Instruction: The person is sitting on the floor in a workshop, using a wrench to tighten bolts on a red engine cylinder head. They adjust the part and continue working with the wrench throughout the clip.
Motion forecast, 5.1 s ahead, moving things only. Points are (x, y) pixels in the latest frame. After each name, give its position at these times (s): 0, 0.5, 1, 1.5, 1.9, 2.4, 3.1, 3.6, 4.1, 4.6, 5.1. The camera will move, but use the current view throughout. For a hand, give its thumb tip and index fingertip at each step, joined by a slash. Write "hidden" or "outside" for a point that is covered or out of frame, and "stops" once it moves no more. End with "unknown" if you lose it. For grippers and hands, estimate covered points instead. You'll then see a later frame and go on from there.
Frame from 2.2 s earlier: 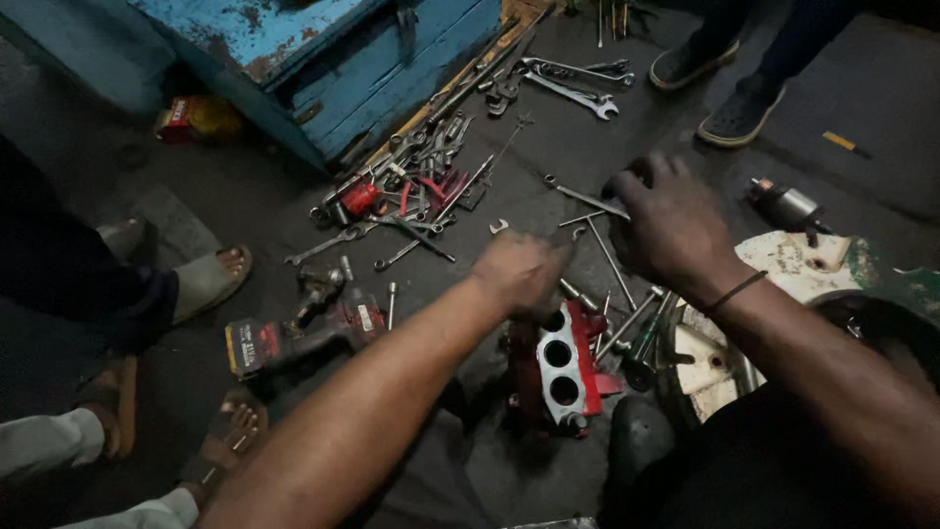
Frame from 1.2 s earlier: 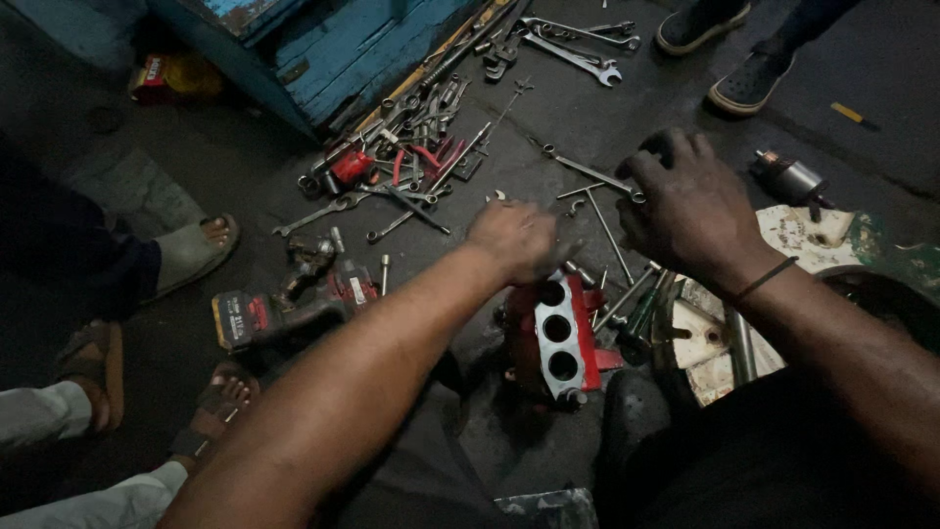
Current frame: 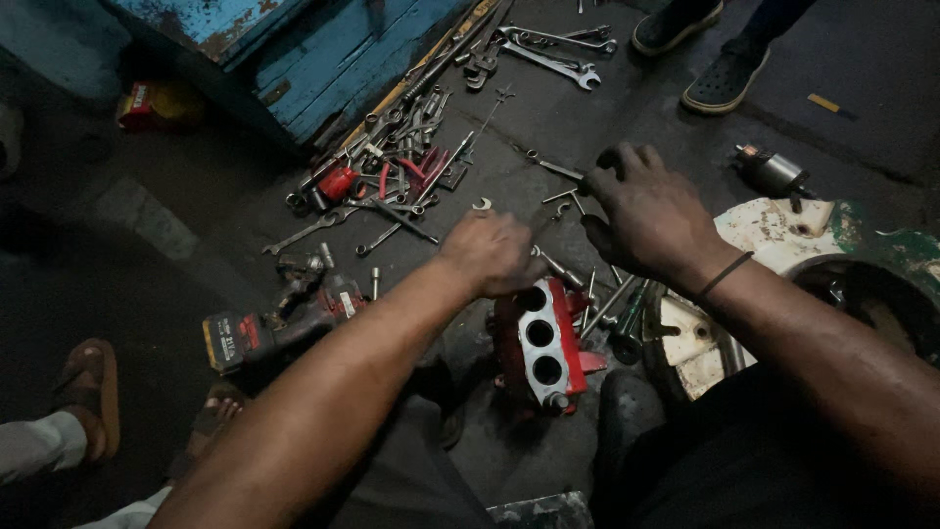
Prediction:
small round metal socket: (535, 251) (532, 251) (531, 249) (537, 247) (536, 249) (542, 248) (538, 250) (537, 251) (535, 252) (572, 228) (610, 202)
left hand: (544, 270)/(514, 245) (552, 280)/(524, 217) (555, 261)/(508, 244) (563, 255)/(523, 236) (553, 275)/(503, 254) (524, 285)/(520, 262) (531, 289)/(512, 279) (522, 290)/(515, 271) (520, 290)/(512, 269) (527, 320)/(515, 253) (549, 291)/(539, 271)
right hand: (588, 227)/(584, 181) (588, 226)/(588, 189) (589, 230)/(586, 195) (586, 242)/(575, 194) (564, 238)/(569, 225) (544, 266)/(515, 235) (546, 255)/(531, 238) (539, 267)/(517, 245) (539, 269)/(519, 240) (536, 282)/(512, 246) (539, 248)/(529, 237)

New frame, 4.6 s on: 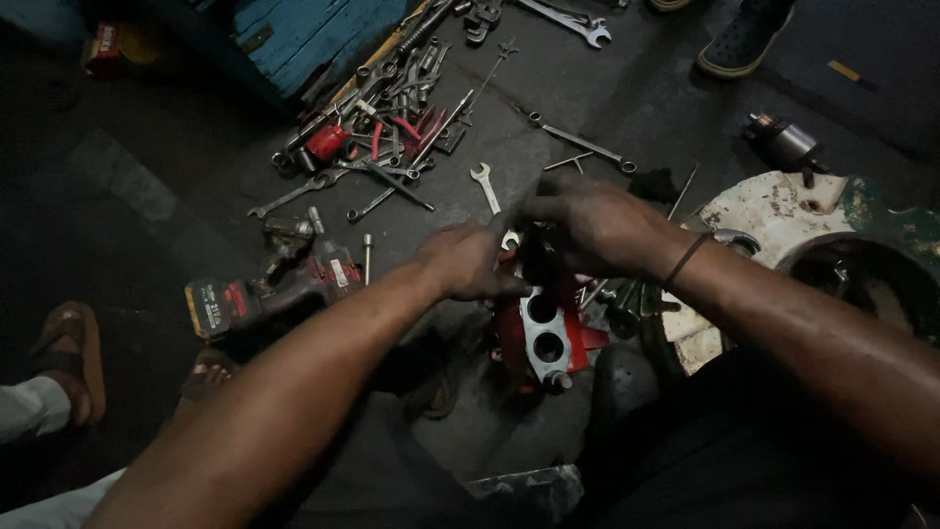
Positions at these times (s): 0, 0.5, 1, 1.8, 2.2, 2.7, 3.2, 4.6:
red cylinder head with three bores: (540, 317) (542, 316) (530, 308) (526, 298) (527, 309) (531, 305) (534, 305) (513, 294)
small round metal socket: (575, 195) (619, 167) (665, 138) hidden hidden hidden hidden hidden
left hand: (523, 292)/(512, 221) (546, 262)/(537, 241) (522, 254)/(509, 235) (512, 245)/(505, 218) (530, 257)/(526, 249) (539, 236)/(536, 233) (553, 252)/(541, 238) (491, 232)/(491, 217)
right hand: (535, 252)/(510, 213) (539, 216)/(528, 204) (674, 138)/(653, 144) (615, 343)/(575, 326) (609, 347)/(562, 314) (591, 322)/(593, 300) (560, 317)/(613, 309) (589, 290)/(556, 274)

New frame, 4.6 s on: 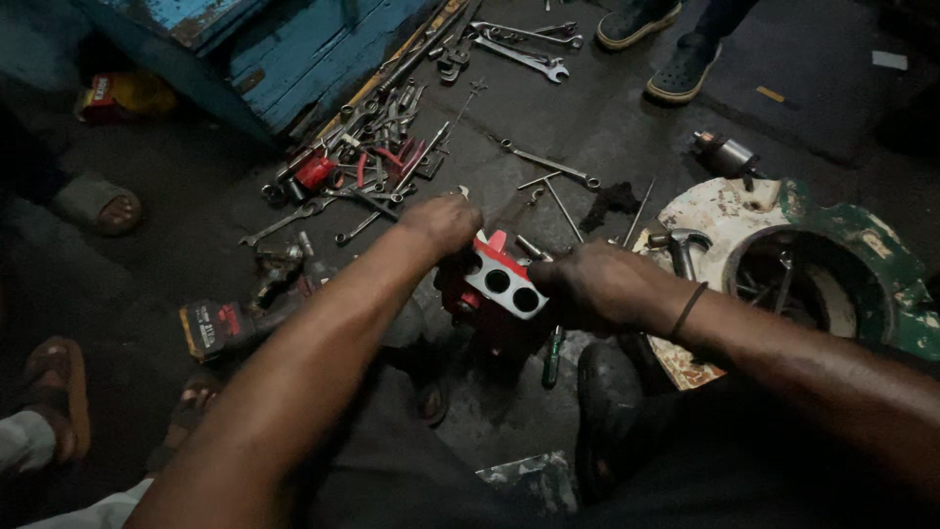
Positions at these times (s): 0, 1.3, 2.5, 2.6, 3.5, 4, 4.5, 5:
red cylinder head with three bores: (495, 298) (509, 303) (513, 317) (513, 315) (507, 316) stops
left hand: (472, 245)/(471, 232) (504, 307)/(481, 287) (555, 257)/(562, 226) (540, 272)/(549, 237) (524, 266)/(520, 249) (534, 296)/(513, 260) (536, 302)/(519, 272) (533, 297)/(509, 271)
right hand: (562, 286)/(532, 275) (584, 243)/(579, 235) (585, 251)/(573, 224) (595, 241)/(584, 231) (569, 255)/(553, 236) (551, 264)/(552, 235) (551, 249)/(553, 231) (559, 254)/(567, 236)

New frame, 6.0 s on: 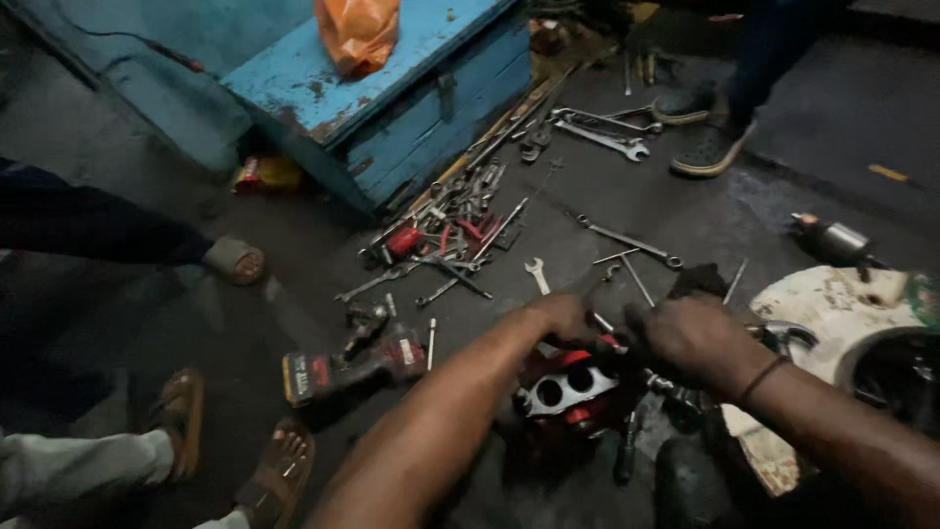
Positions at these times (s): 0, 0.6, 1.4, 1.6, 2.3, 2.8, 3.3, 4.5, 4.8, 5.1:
left hand: (608, 353)/(582, 335) (607, 350)/(584, 326) (598, 360)/(578, 332) (599, 358)/(578, 327) (591, 314)/(581, 271) (561, 266)/(544, 196) (549, 302)/(543, 228) (567, 357)/(553, 339) (570, 354)/(555, 341) (558, 288)/(541, 286)
right hand: (640, 340)/(642, 327) (633, 338)/(631, 319) (634, 344)/(645, 330) (627, 343)/(636, 323) (624, 343)/(624, 306) (631, 298)/(646, 276) (640, 365)/(631, 321) (629, 339)/(642, 329) (623, 328)/(645, 314) (645, 332)/(629, 306)

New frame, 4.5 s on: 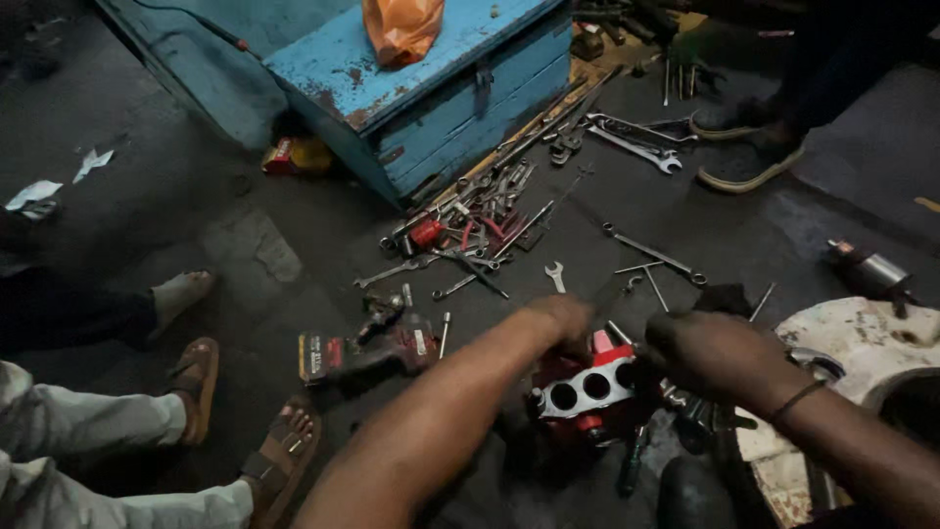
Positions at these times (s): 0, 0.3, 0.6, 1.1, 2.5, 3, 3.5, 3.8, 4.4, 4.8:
left hand: (584, 364)/(571, 345) (588, 362)/(572, 348) (581, 294)/(563, 290) (582, 322)/(566, 335) (580, 383)/(568, 367) (589, 363)/(581, 345) (586, 354)/(564, 337) (602, 392)/(582, 372) (600, 393)/(582, 372) (600, 373)/(583, 351)
right hand: (651, 352)/(665, 344) (646, 340)/(670, 328) (668, 346)/(654, 319) (662, 345)/(681, 350) (656, 355)/(671, 345) (645, 349)/(655, 339) (652, 380)/(643, 340) (661, 351)/(681, 346) (658, 363)/(676, 348) (656, 354)/(666, 331)

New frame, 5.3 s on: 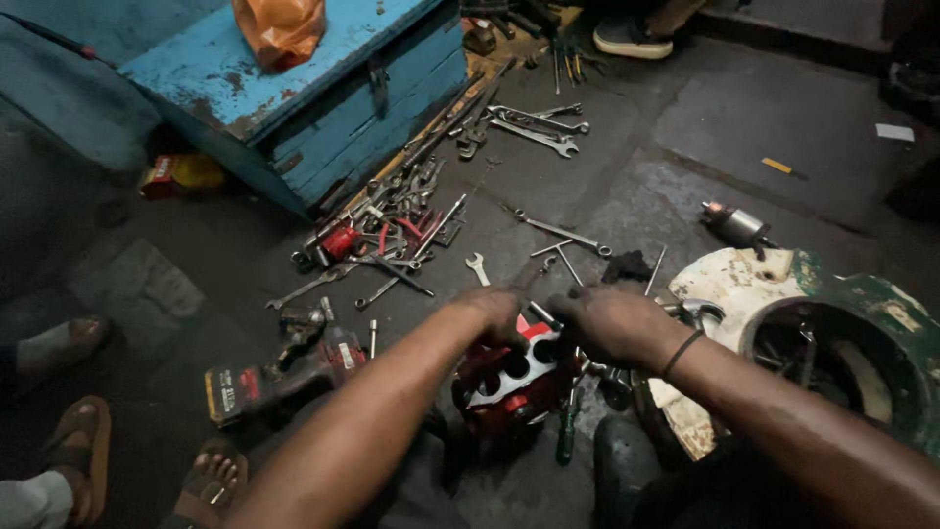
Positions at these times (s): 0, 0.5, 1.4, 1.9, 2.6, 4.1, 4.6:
red cylinder head with three bores: (515, 376) (518, 378) (519, 382) (531, 380) (526, 386) (522, 384) (498, 387)
left hand: (519, 350)/(503, 330) (523, 350)/(495, 342) (532, 330)/(517, 300) (569, 345)/(585, 309) (585, 332)/(560, 321) (581, 333)/(550, 324) (574, 378)/(571, 350)
right hand: (574, 327)/(558, 308) (568, 339)/(552, 297) (590, 324)/(601, 309) (797, 150)/(642, 158) (814, 148)/(659, 175) (672, 234)/(626, 270) (668, 317)/(618, 298)

